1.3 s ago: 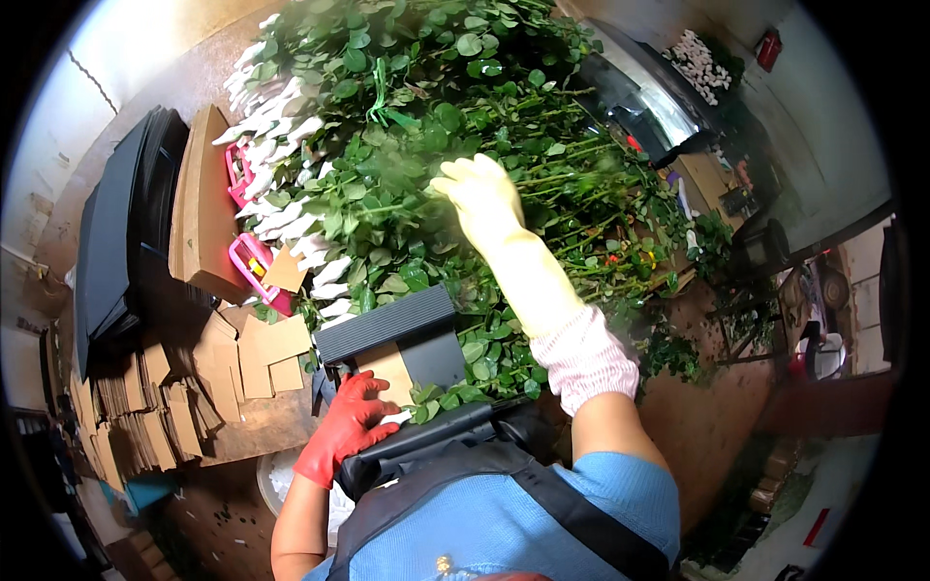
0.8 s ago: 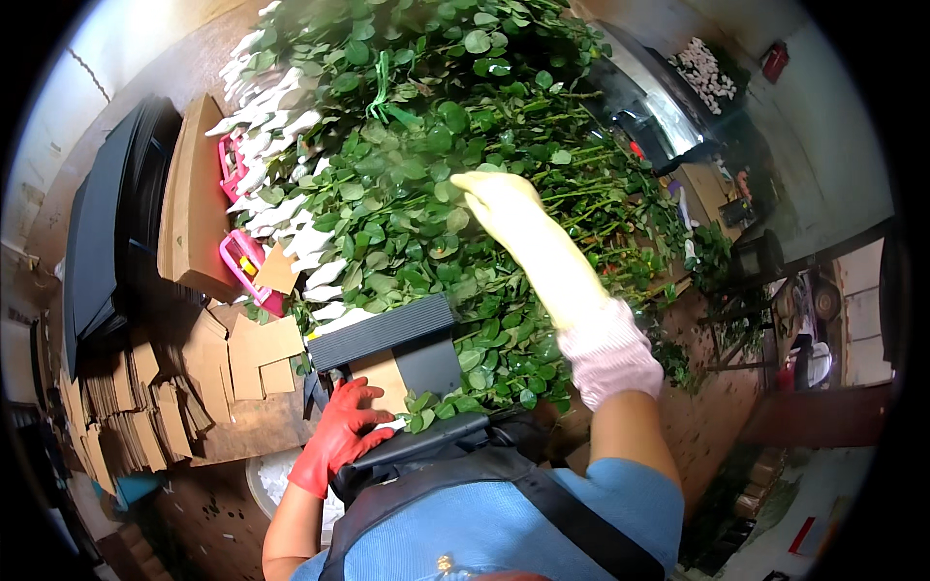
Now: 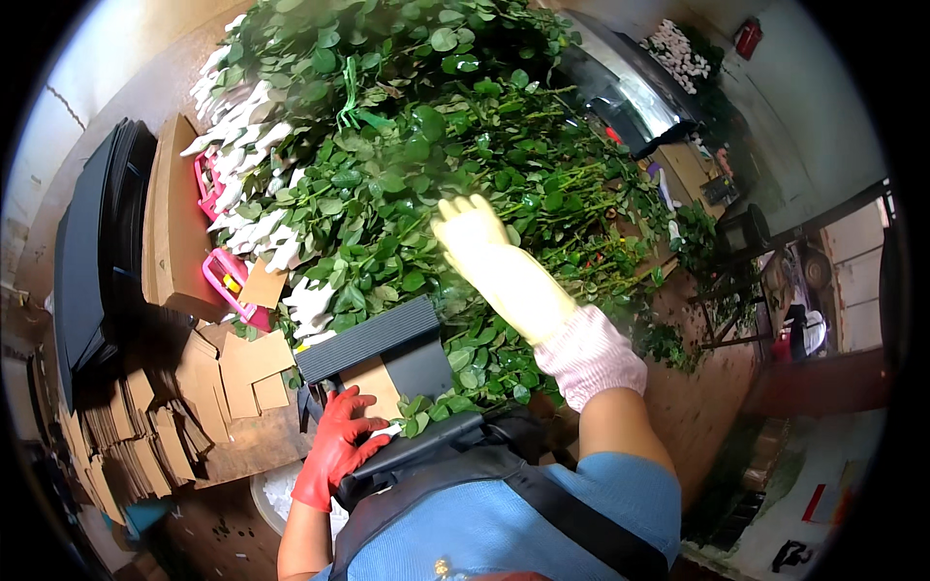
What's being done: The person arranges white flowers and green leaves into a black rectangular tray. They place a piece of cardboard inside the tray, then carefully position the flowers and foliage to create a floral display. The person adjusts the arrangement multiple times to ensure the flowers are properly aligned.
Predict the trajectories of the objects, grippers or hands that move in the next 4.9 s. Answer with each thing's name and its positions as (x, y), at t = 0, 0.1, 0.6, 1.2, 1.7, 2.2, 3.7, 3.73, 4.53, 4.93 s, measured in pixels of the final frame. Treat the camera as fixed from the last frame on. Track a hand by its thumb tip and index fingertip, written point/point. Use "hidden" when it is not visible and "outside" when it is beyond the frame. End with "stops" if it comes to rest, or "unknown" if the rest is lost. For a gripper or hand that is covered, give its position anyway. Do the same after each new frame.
leafy rose stem with white-sleeved bud: hidden hidden hidden hidden (390, 188) (404, 213) (478, 389) stops
leafy rose stem with white-sleeved bud: hidden hidden hidden hidden hidden hidden hidden hidden (469, 343) (473, 366)
left hand: (387, 443)/(386, 426) (388, 444)/(387, 427) (390, 443)/(388, 427) (390, 446)/(389, 427) (390, 441)/(388, 426) (392, 440)/(390, 423) (391, 437)/(386, 408) (389, 435)/(385, 409) (387, 417)/(364, 375) (388, 426)/(380, 389)
right hand: (457, 243)/(444, 223) (458, 234)/(441, 224) (457, 265)/(457, 264) (424, 160)/(414, 136) (440, 169)/(451, 166) (453, 224)/(455, 215) (507, 292)/(494, 272) (492, 259)/(480, 242) (508, 302)/(506, 306) (507, 284)/(496, 266)

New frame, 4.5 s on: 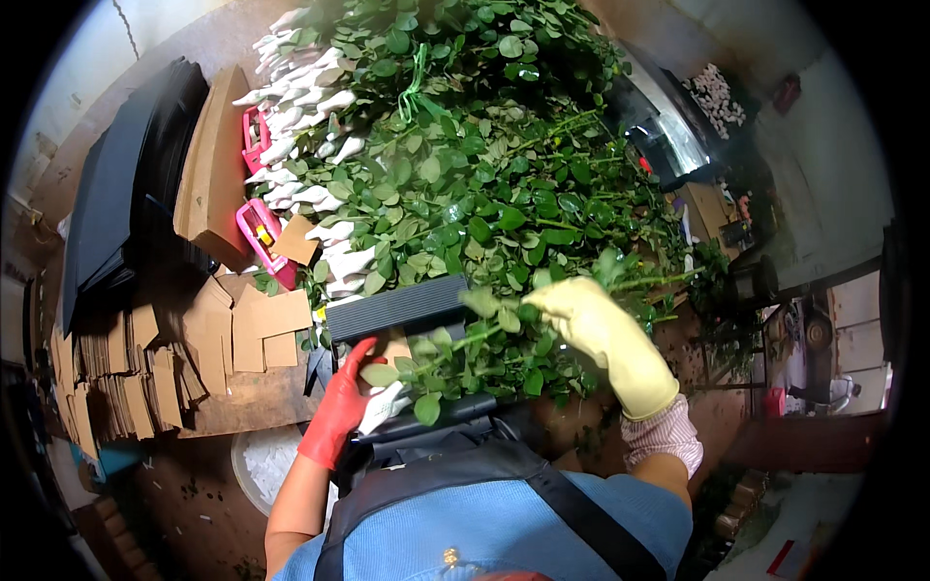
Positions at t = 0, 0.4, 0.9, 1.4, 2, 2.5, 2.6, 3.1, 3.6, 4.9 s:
leafy rose stem with white-sleeved bud: (494, 328) (490, 354) (490, 354) (490, 354) (490, 354) (490, 354) (490, 354) (490, 354) hidden hidden
leafy rose stem with white-sleeved bud: hidden hidden (467, 153) (497, 335) (487, 333) (487, 333) (487, 333) (487, 333) hidden hidden
leafy rose stem with white-sleeved bud: hidden hidden hidden hidden (455, 149) (469, 129) (464, 155) (478, 308) (467, 319) (454, 336)
white mesh bud sleeve: hidden hidden hidden hidden (313, 220) (301, 127) (296, 165) (383, 334) (381, 332) (334, 402)
left hand: (395, 392)/(380, 347) (396, 401)/(395, 363) (392, 380)/(394, 356) (390, 382)/(387, 346) (386, 381)/(383, 345) (390, 373)/(386, 336) (389, 373)/(380, 335) (396, 371)/(385, 344) (387, 343)/(376, 341) (322, 376)/(320, 377)
right hand: (534, 298)/(530, 302) (534, 281)/(527, 263) (591, 207)/(570, 169) (578, 317)/(569, 304) (505, 134)/(502, 127) (582, 154)/(563, 134) (599, 165)/(571, 137) (606, 288)/(579, 259) (413, 341)/(428, 325) (415, 359)/(419, 340)

